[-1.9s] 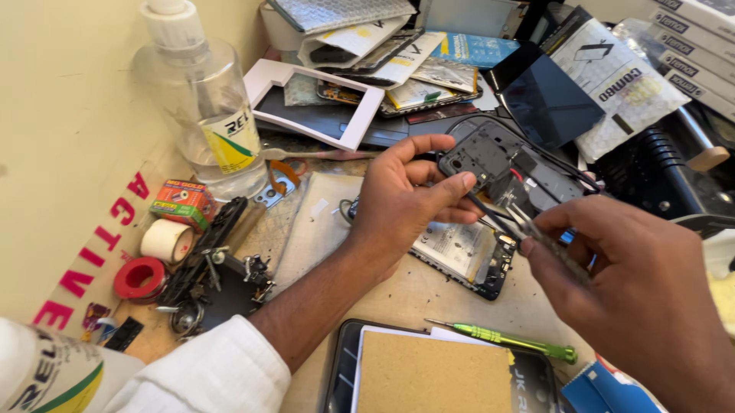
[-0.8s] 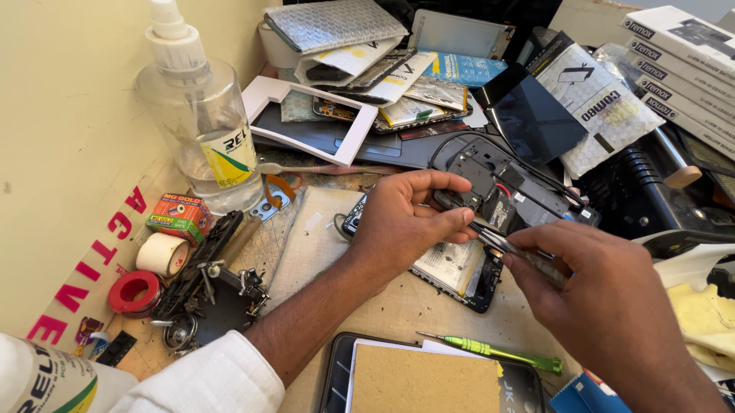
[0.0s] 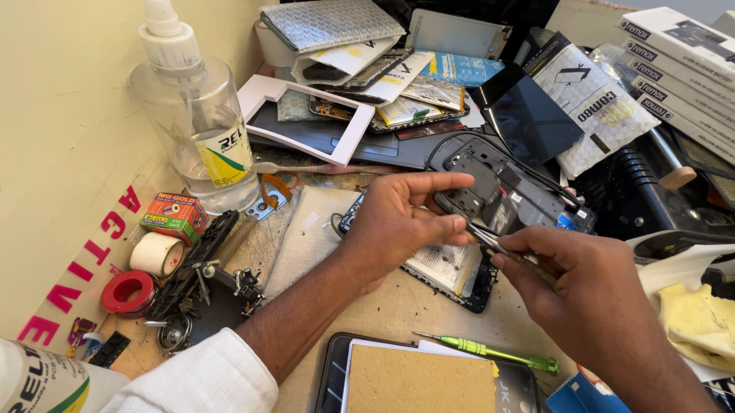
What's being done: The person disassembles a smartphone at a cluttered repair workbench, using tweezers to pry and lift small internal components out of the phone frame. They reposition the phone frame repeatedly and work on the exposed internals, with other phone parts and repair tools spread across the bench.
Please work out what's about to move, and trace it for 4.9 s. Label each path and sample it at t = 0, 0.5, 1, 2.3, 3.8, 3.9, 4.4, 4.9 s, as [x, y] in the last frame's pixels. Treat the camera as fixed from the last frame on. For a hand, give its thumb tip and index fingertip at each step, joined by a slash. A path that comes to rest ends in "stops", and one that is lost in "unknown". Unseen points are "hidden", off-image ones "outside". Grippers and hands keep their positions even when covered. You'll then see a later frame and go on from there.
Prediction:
metal tweezers: [513, 254] [515, 252] [530, 246] [546, 227] [509, 257] [510, 259] [507, 259] [543, 248]
black phone mid-frame: [491, 218] [496, 218] [497, 214] [500, 214] [437, 252] [438, 253] [442, 245] [478, 254]
left hand: [460, 226]/[469, 180] [457, 224]/[469, 183] [455, 218]/[465, 181] [455, 219]/[460, 173] [441, 200]/[428, 160] [443, 206]/[432, 153] [419, 182]/[406, 161] [464, 224]/[472, 208]
right hand: [496, 264]/[508, 252] [497, 261]/[507, 251] [504, 251]/[511, 232] [525, 234]/[533, 209] [498, 265]/[495, 246] [498, 268]/[496, 248] [489, 277]/[491, 238] [523, 254]/[523, 223]

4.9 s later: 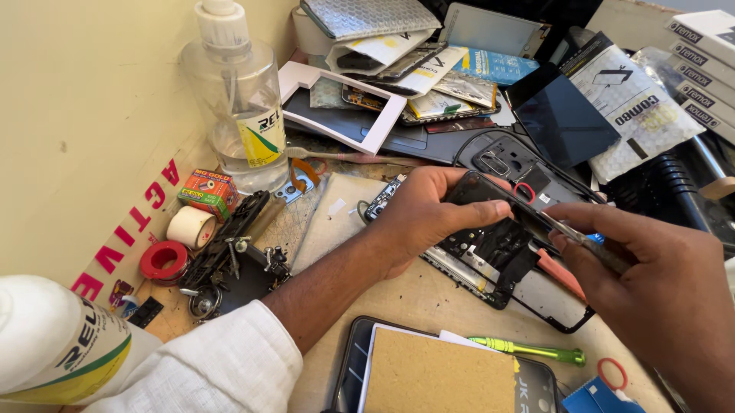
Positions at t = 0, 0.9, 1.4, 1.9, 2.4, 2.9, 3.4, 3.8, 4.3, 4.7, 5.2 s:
black phone mid-frame: [514, 243] [516, 249] [521, 252] [520, 255] stops
left hand: [502, 212]/[510, 197] [505, 209]/[518, 198] [507, 216]/[507, 218] [509, 220]/[507, 221] [509, 223]/[510, 221] [513, 224]/[513, 220] [511, 229]/[519, 214] [509, 233]/[518, 221] [508, 233]/[518, 222] [510, 234]/[514, 228] [509, 240]/[509, 230]
right hand: [561, 247]/[563, 215] [576, 237]/[572, 217] [574, 233]/[569, 211] [574, 234]/[569, 212] [571, 232]/[566, 210] [570, 234]/[566, 211] [567, 235]/[564, 214] [569, 240]/[569, 216] stops

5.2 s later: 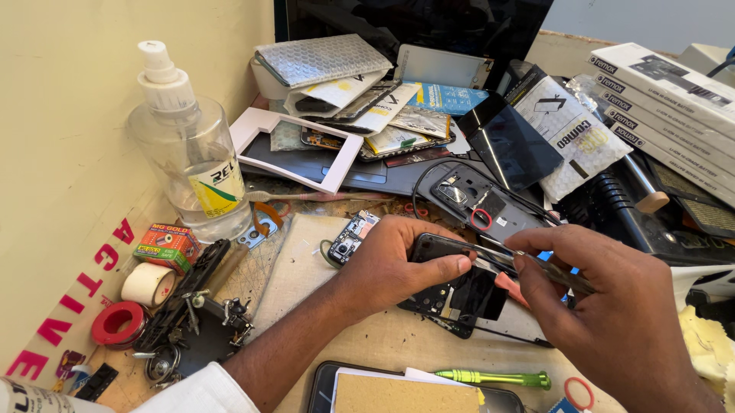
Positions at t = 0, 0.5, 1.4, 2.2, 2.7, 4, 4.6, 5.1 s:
metal tweezers: [534, 265] [531, 265] [516, 271] [499, 278] [435, 330] [563, 301] [556, 299] [550, 299]
black phone mid-frame: [480, 286] [479, 283] [480, 285] [471, 282] [523, 260] [486, 259] [520, 199] [516, 209]
left hand: [465, 268]/[466, 258] [464, 273]/[473, 254] [473, 282]/[480, 264] [481, 294]/[490, 272] [478, 284]/[489, 263] [468, 275]/[471, 256] [476, 264]/[438, 146] [477, 269]/[438, 152]
right hand: [523, 266]/[519, 242] [518, 266]/[517, 244] [502, 276]/[498, 255] [486, 288]/[475, 258] [442, 335]/[448, 323] [514, 271]/[520, 252] [528, 276]/[539, 254] [519, 281]/[531, 251]

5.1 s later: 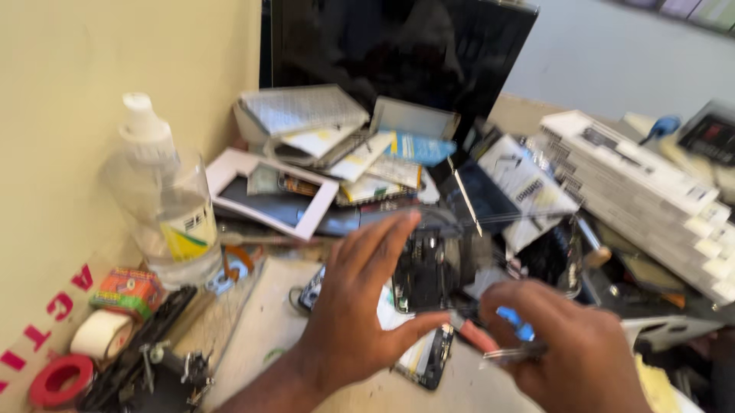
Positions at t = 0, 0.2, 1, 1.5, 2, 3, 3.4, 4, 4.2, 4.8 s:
metal tweezers: [517, 352] [507, 362] [501, 360] [497, 360] [500, 358] [499, 355] [500, 351] [546, 305] [598, 311] [531, 268]
black phone mid-frame: [482, 264] [481, 271] [487, 276] [487, 273] [487, 277] [488, 283] [481, 292] [467, 289] stops
left hand: [448, 323]/[410, 211] [444, 329]/[410, 220] [441, 337]/[426, 228] [440, 335]/[420, 225] [441, 339]/[428, 231] [450, 343]/[439, 234] [443, 347]/[444, 242] [439, 340]/[440, 239] [437, 338]/[433, 235] [426, 337]/[443, 251]
right hand: [487, 333]/[498, 304] [469, 328]/[473, 306] [497, 351]/[473, 318] [499, 344]/[470, 309] [474, 335]/[476, 316] [491, 343]/[473, 317] [488, 364]/[472, 320] [556, 297]/[533, 265] [577, 314]/[582, 253] [507, 292]/[484, 286]

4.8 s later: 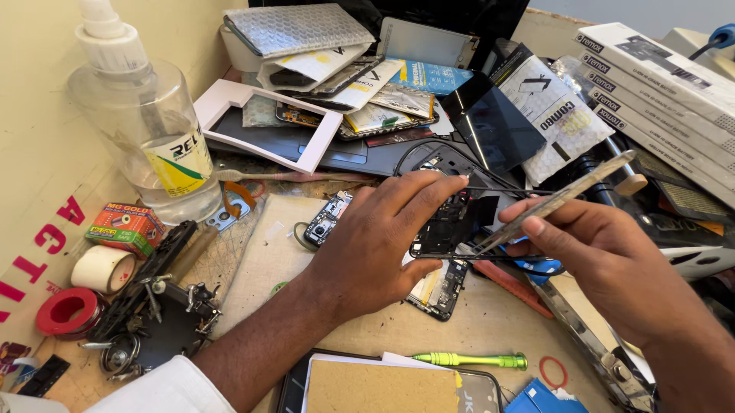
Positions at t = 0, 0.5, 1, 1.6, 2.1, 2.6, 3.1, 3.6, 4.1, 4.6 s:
metal tweezers: [556, 201] [544, 204] [543, 206] [541, 205] [523, 219] [551, 201] [553, 200] [650, 193] [529, 242] [528, 242]
black phone mid-frame: [488, 223] [497, 227] [499, 229] [497, 232] [489, 230] [488, 227] [498, 224] [482, 216] [507, 290] [500, 290]
left hand: [439, 274]/[461, 181] [442, 277]/[467, 183] [444, 279]/[471, 185] [444, 279]/[472, 184] [441, 281]/[459, 176] [442, 279]/[460, 175] [447, 277]/[456, 172] [439, 241]/[399, 157] [440, 325]/[436, 253] [430, 322]/[439, 254]
right hand: [528, 226]/[502, 222] [515, 230]/[497, 230] [512, 232]/[494, 231] [507, 237]/[491, 233] [484, 257]/[486, 238] [515, 236]/[510, 228] [516, 232]/[511, 221] [589, 189]/[584, 171] [512, 255]/[519, 228] [513, 259]/[518, 235]

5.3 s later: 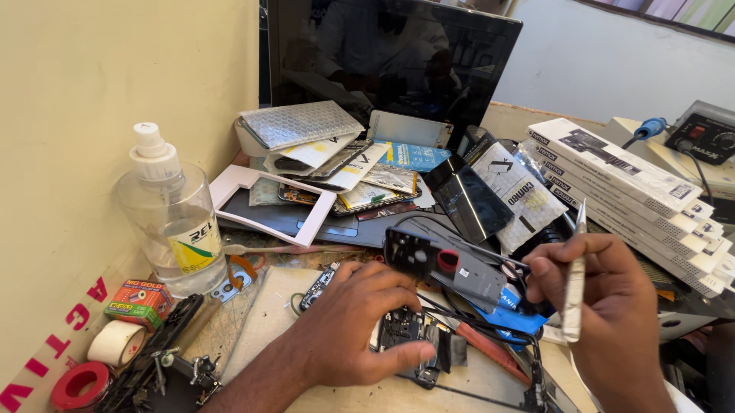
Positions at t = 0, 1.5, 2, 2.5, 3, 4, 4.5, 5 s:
metal tweezers: [575, 275] [554, 287] [508, 306] [510, 314] [517, 305] [531, 287] [520, 293] [501, 303]
black phone mid-frame with grey sheet: [465, 266] [457, 293] [441, 325] [442, 321] [470, 296] [448, 295] [450, 301] [441, 319]
left hand: [425, 360]/[413, 317] [378, 264]/[386, 239] [389, 282]/[399, 263] [392, 286]/[397, 267] [412, 285]/[412, 264] [407, 277]/[407, 256] [412, 284]/[414, 263] [418, 292]/[421, 272]
right hand: [542, 268]/[558, 259] [522, 278]/[529, 275] [473, 329]/[488, 294] [477, 336]/[491, 305] [491, 289]/[504, 275] [495, 289]/[506, 270] [493, 290]/[500, 283] [472, 314]/[485, 298]

